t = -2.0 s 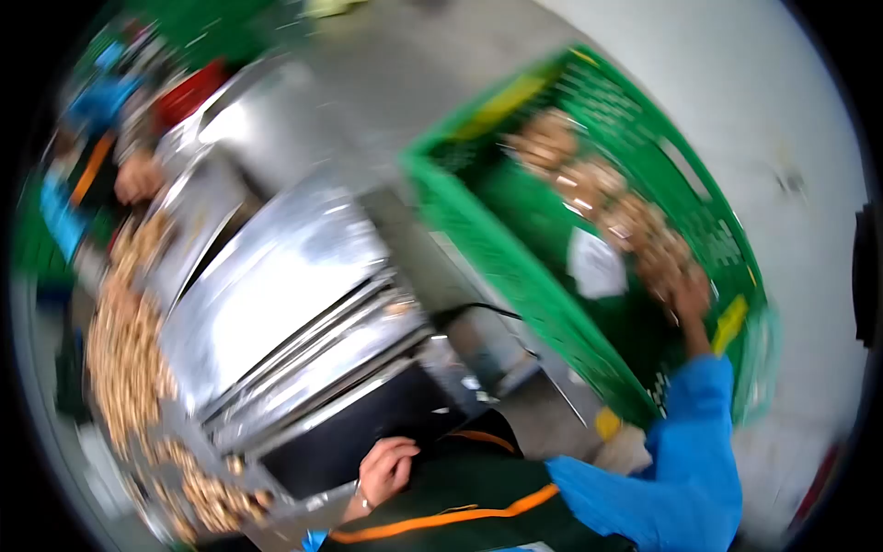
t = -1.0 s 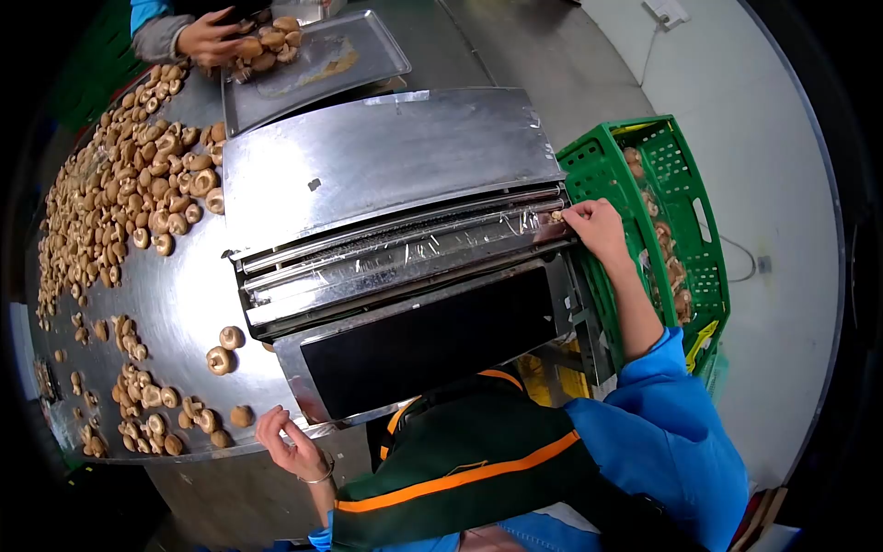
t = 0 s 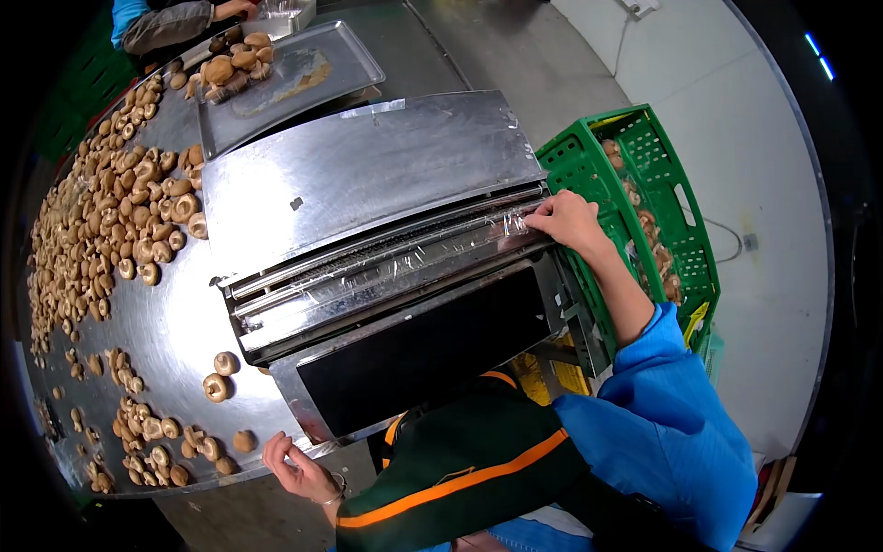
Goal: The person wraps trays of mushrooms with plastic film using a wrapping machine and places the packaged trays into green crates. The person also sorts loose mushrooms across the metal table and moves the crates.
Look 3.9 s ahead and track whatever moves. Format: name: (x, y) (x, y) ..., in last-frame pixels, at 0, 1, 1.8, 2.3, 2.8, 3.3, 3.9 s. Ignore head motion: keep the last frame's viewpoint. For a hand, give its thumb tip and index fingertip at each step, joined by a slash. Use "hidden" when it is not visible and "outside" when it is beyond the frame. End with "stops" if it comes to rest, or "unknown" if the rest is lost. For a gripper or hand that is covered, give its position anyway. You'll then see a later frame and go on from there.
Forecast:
bunch of loose brown mushrooms: (142, 435) (142, 435) (142, 435) (142, 435) (142, 435) (145, 435) (86, 344)
left hand: (288, 447)/(287, 442) (282, 449)/(282, 442) (227, 333)/(189, 327) (187, 438)/(150, 428) (126, 427)/(101, 430) (156, 480)/(121, 470) (69, 383)/(53, 364)
right hand: (530, 222)/(540, 221) (533, 220)/(545, 220) (571, 272)/(570, 259) (245, 426)/(215, 409) (155, 360)/(134, 336) (197, 454)/(185, 412) (82, 313)/(91, 296)

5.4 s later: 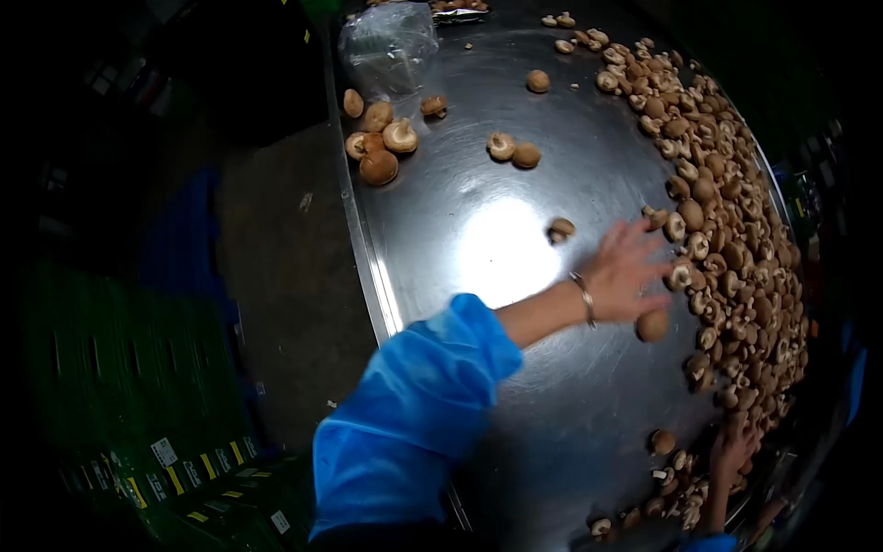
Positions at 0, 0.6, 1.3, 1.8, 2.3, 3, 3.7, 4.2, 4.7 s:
loose brown mushroom: (353, 103) (353, 103) (368, 89) hidden hidden hidden hidden hidden hidden
heap of loose brown mushrooms: (724, 235) (724, 235) (724, 235) (735, 213) (749, 232) (726, 418) (763, 371) stops
left hand: (648, 287)/(651, 255) (406, 141)/(399, 114) (368, 100)/(365, 89) (610, 152)/(606, 133) (733, 232)/(725, 202) (646, 454)/(703, 410) (534, 530)/(559, 542) (604, 551)/outside unknown
right hand: (728, 435)/(735, 419) (662, 345)/(659, 321) (633, 185)/(627, 166) (765, 325)/(782, 309) (732, 271)/(739, 250) (650, 491)/(682, 510) (663, 513)/(667, 532) (706, 492)/(723, 481) outside

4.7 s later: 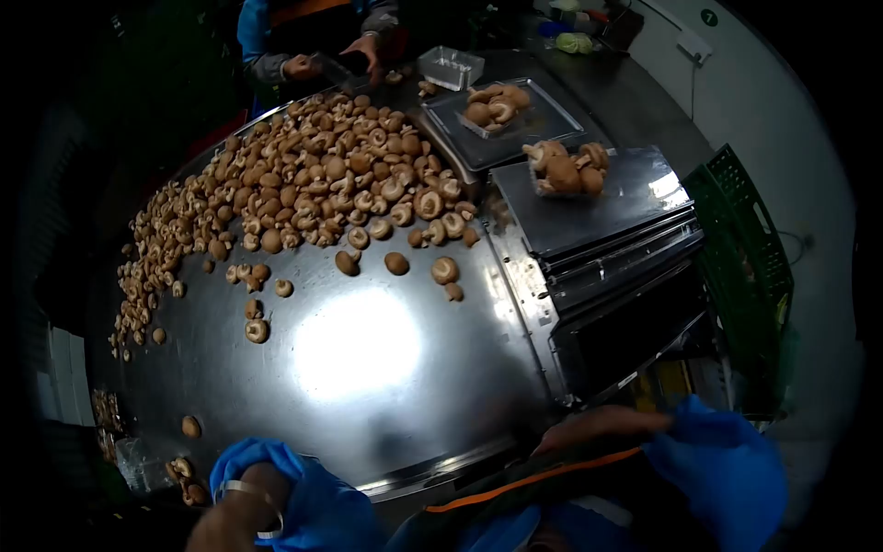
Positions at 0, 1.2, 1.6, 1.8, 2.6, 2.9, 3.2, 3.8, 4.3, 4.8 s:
clear tray of mushrooms: (567, 168) (567, 168) (567, 168) (567, 168) (567, 168) (567, 168) (567, 168) (665, 206) (658, 302) (638, 386)
clear plastic wrapping film: hidden (625, 258) (641, 261) (678, 263) (648, 178) (666, 218) (615, 170) (620, 205) (621, 263) (621, 263)
left hand: outside (623, 263)/(604, 272) (640, 280)/(639, 298) (690, 290)/(687, 313) (640, 190)/(631, 182) (661, 199)/(658, 202) (601, 104)/(593, 106) (654, 178)/(635, 192) (620, 312)/(622, 321) (602, 401)/(603, 403)
right hand: (567, 449)/(555, 462) (691, 225)/(696, 226) (713, 243)/(719, 245) (749, 229)/(752, 234) (732, 144)/(739, 162) (758, 176)/(761, 198) (679, 113)/(667, 111) (683, 174)/(663, 191) (690, 269)/(675, 282) (672, 351)/(667, 343)

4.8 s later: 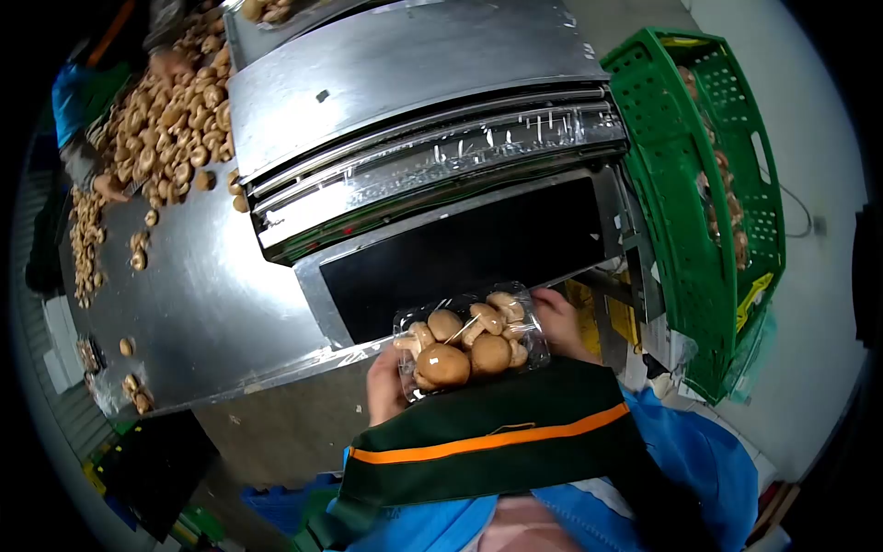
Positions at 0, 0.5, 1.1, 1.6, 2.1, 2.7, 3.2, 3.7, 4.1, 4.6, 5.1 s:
clear tray of mushrooms: (466, 341) (509, 321) (655, 94) hidden hidden hidden hidden hidden hidden hidden hidden
clear tray of mushrooms: (273, 8) (273, 8) (273, 8) (273, 8) outside (428, 56) (425, 55) (425, 55) (426, 62) (475, 240) (473, 337)
clear plastic wrapping film: (441, 159) (441, 159) (441, 159) (441, 159) (441, 159) (441, 159) (448, 162) (413, 40) (436, 87) (442, 172) (442, 172)
left hand: (395, 352)/(398, 353) (504, 304)/(507, 278) (480, 157)/(484, 142) (241, 23)/(238, 26) (256, 11)/(246, 16) (343, 107)/(319, 72) (304, 204)/(300, 231) outside (324, 26)/(356, 43) (353, 267)/(370, 273) (362, 356)/(369, 358)
right hand: (529, 309)/(530, 293) (593, 328)/(562, 280) (680, 98)/(672, 106) (658, 105)/(654, 84) (597, 3)/outside (504, 67)/(501, 0) (584, 139)/(600, 151) outside outside/(466, 31) (551, 185)/(527, 195) (575, 294)/(565, 283)

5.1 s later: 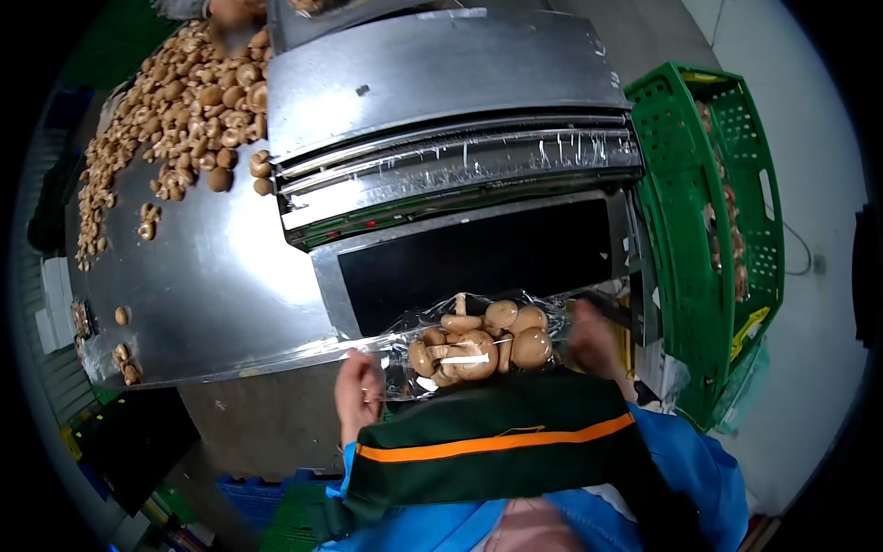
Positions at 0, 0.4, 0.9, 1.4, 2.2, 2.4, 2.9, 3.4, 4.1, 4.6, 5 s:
clear tray of mushrooms: (477, 342) (499, 350) (768, 220) hidden hidden hidden hidden hidden hidden hidden hidden
clear tray of mushrooms: outside outside outside outside outside (396, 5) (428, 30) (475, 55) (483, 62) stops
clear plastic wrapping film: (462, 168) (462, 168) (462, 168) (462, 168) (462, 168) (462, 168) (462, 168) (462, 168) (472, 172) (479, 164) (498, 68)
left hand: (369, 349)/(375, 352) (519, 344)/(528, 325) outside (299, 2)/(298, 7) outside (333, 23)/(319, 33) (329, 35)/(337, 15) (447, 44)/(442, 16) (367, 181)/(339, 185) (394, 170)/(373, 186) outside
right hand: (580, 309)/(571, 298) (560, 338)/(531, 318) (802, 221)/(779, 201) (714, 199)/(710, 198) outside (504, 11)/(493, 7) (517, 28)/outside (481, 56)/(486, 3) (599, 149)/(618, 159) (581, 145)/(596, 154) (734, 14)/(731, 17)

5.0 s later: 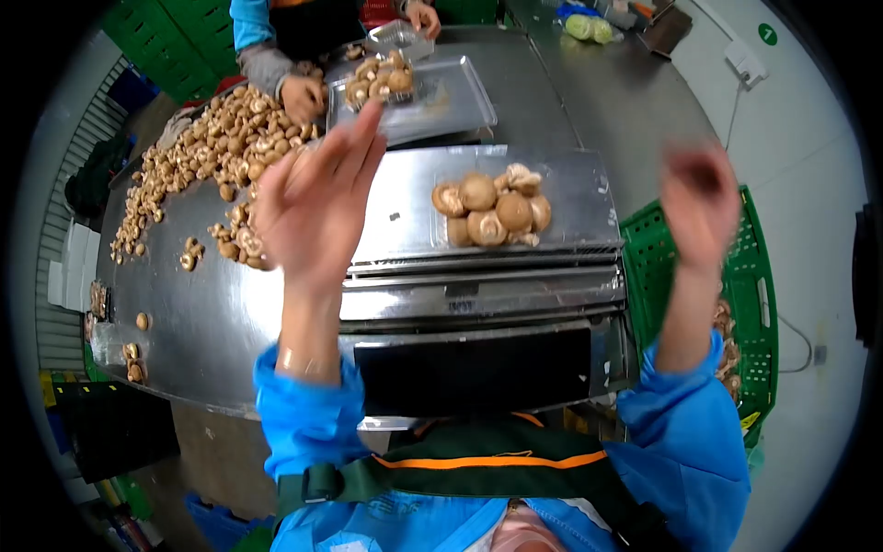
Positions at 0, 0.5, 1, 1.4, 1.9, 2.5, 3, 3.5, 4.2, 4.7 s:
clear tray of mushrooms: (491, 208) (492, 212) (489, 377) (471, 390) (454, 458) (726, 360) (705, 340) (705, 340) hidden hidden
clear plastic wrapping film: (504, 214) (494, 228) (489, 295) stops
left hand: (300, 166)/(335, 185) (445, 170)/(460, 182) (397, 376)/(418, 377) (365, 366)/(378, 379) (451, 438)/(464, 433) (481, 293)/(487, 275) (606, 222)/(615, 211) (573, 231)/(585, 216) (373, 107)/(362, 94) (349, 102)/(343, 102)
right hand: (706, 157)/(699, 165) (545, 167)/(527, 184) (559, 347)/(541, 349) (590, 377)/(590, 365) (496, 438)/(474, 429) (752, 361)/(736, 352) (685, 307)/(701, 283) (676, 304)/(680, 289) (688, 316)/(676, 313) (717, 279)/(716, 273)

